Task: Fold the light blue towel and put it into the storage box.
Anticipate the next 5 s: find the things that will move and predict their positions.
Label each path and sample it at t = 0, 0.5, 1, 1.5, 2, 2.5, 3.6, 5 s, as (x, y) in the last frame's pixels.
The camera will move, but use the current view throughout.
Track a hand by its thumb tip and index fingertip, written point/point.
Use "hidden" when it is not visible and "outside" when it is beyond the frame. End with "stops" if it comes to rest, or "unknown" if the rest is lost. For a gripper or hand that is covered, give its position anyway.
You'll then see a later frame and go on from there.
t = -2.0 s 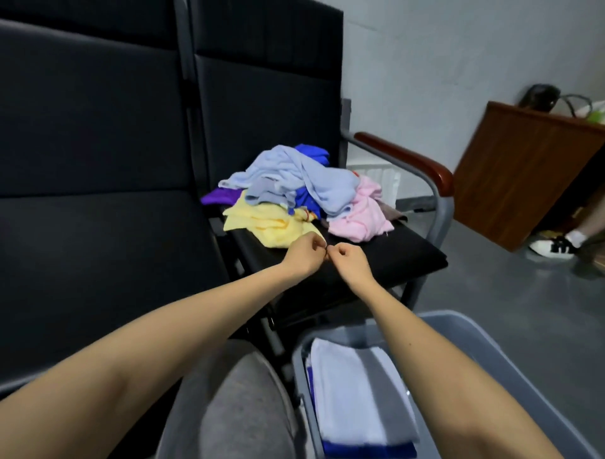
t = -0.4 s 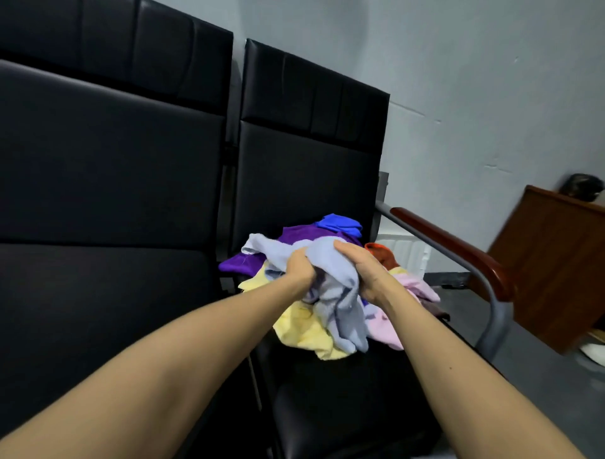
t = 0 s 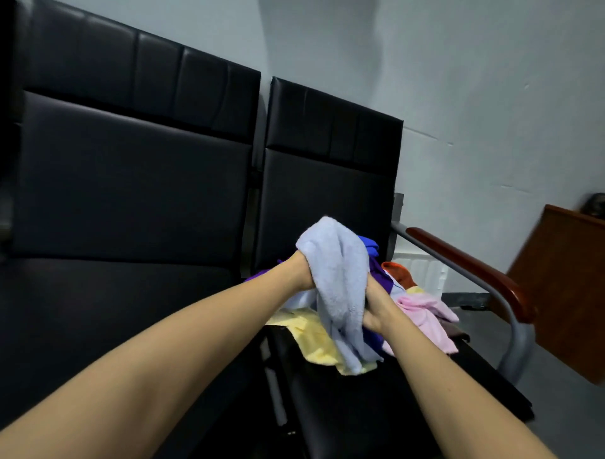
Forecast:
light blue towel: hidden hidden (143, 217) (95, 284) (92, 291) (74, 326) (82, 305) (34, 309)

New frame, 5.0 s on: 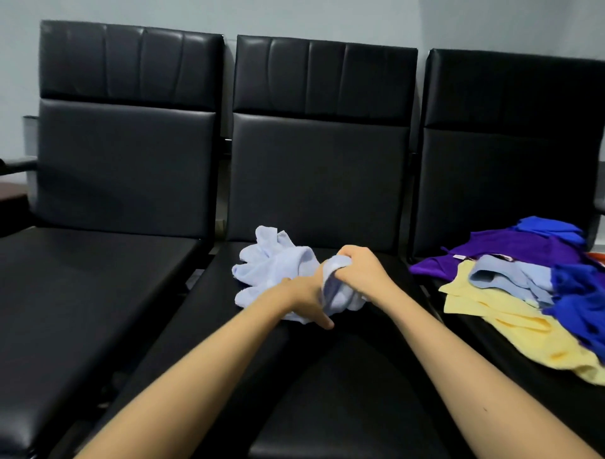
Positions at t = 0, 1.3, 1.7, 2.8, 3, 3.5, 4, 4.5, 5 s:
light blue towel: (293, 273) (305, 285) (293, 291) (308, 321) (306, 317) (313, 153) (325, 241) (320, 351) (313, 340)
left hand: (321, 304)/(302, 286) (280, 294)/(271, 295) (261, 307)/(257, 289) (241, 349)/(227, 341) unknown
right hand: (338, 261)/(334, 266) (362, 283)/(359, 292) (358, 312)/(354, 291) (380, 352)/(387, 343) (369, 326)/(374, 317) (391, 109)/(384, 100) (410, 242)/(409, 248) (381, 301)/(386, 304) (379, 258)/(370, 259)

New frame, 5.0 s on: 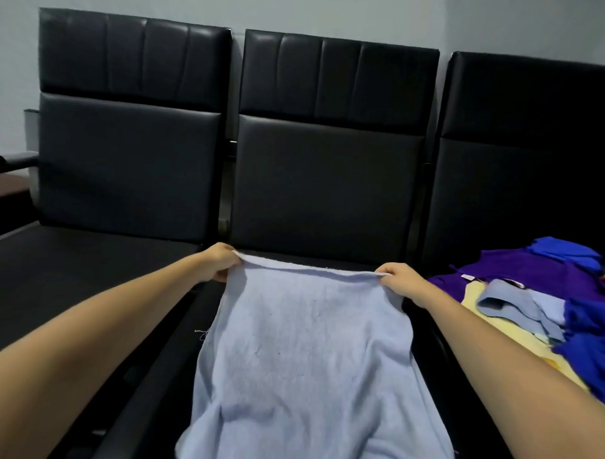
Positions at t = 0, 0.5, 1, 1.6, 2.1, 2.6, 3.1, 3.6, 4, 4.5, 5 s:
light blue towel: (312, 360) (310, 364) (310, 389) (317, 387) (317, 370) (328, 195) (336, 311) (321, 338) (321, 328) (311, 370) (308, 371)
left hand: (238, 263)/(243, 265) (269, 275)/(268, 273) (265, 288)/(258, 283) (257, 289)/(254, 287) (262, 267)/(264, 275) (255, 133)/(264, 131) (243, 258)/(252, 268) (270, 277)/(282, 259) (322, 319)/(322, 301) (290, 317)/(281, 310) (275, 330)/(269, 327)
right hand: (384, 281)/(374, 282) (366, 280)/(371, 282) (378, 310)/(375, 309) (399, 309)/(389, 308) (389, 277)/(394, 284) (438, 166)/(416, 162) (450, 290)/(440, 296) (396, 298)/(382, 277) (367, 320)/(357, 306) (361, 332)/(367, 336) (359, 339)/(366, 344)

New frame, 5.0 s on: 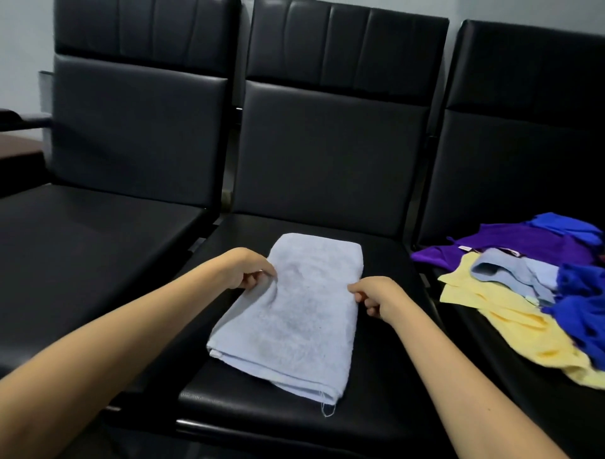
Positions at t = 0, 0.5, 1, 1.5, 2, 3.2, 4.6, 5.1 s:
light blue towel: (301, 315) (337, 193) (319, 278) (325, 286) (395, 299) outside outside hidden
left hand: (272, 279)/(265, 274) (297, 202)/(300, 197) (287, 278)/(273, 282) (305, 264)/(297, 267) (360, 262)/(356, 266) outside outside outside
right hand: (352, 292)/(358, 293) (380, 239)/(381, 226) (362, 276)/(365, 289) (356, 281)/(353, 283) (417, 271)/(420, 269) outside outside outside

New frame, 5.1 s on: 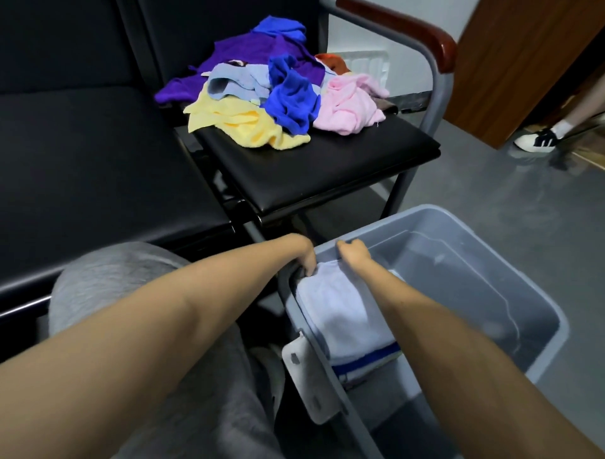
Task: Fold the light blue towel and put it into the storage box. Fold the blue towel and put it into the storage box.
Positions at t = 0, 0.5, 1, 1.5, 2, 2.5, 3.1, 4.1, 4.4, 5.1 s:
grey plastic storage box: (425, 326) (425, 334) (421, 326) (406, 295) (402, 286) (389, 280) (384, 261) (378, 312) stops
left hand: (304, 277)/(294, 271) (333, 260)/(328, 256) (335, 259)/(339, 253) (328, 277)/(324, 271) (319, 247)/(307, 248) (320, 259)/(296, 255) (299, 271)/(299, 274) (300, 290)/(291, 295) (324, 238)/(327, 241) (263, 116)/(265, 111)
right hand: (339, 240)/(345, 249) (328, 264)/(369, 248) (314, 293)/(320, 275) (344, 325)/(335, 273) (321, 290)/(327, 279) (320, 284)/(334, 284) (325, 301)/(332, 294) (340, 310)/(346, 320) (327, 249)/(322, 249) (294, 132)/(297, 106)

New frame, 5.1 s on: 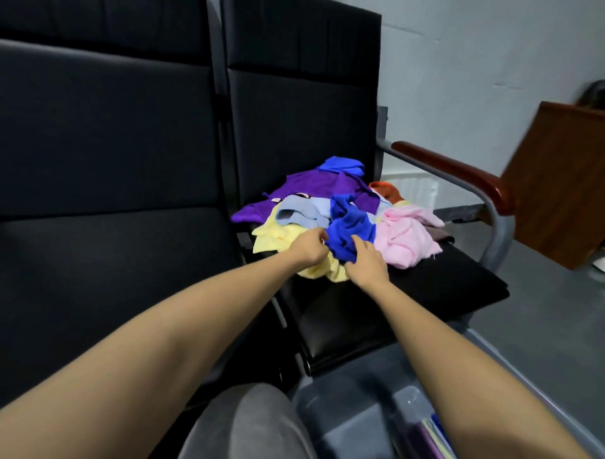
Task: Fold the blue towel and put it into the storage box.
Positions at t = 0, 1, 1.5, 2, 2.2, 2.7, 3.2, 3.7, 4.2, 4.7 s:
royal blue towel: (350, 228) (295, 210) (74, 267) (72, 279) (64, 277) (71, 275) (43, 198) (32, 252) (28, 290) (45, 319)
left hand: (322, 248)/(324, 241) (287, 167)/(288, 158) (40, 222)/(51, 220) (4, 236)/(32, 235) (5, 216)/(28, 216) outside outside outside outside (8, 302)/(20, 283)
right hand: (349, 262)/(354, 238) (301, 154)/(316, 170) (126, 227)/(111, 213) (117, 245)/(78, 239) (74, 277)/(91, 220) (155, 251)/(157, 244) (151, 182)/(131, 155) (169, 220)/(145, 226) (134, 222)/(123, 219) (90, 271)/(99, 287)

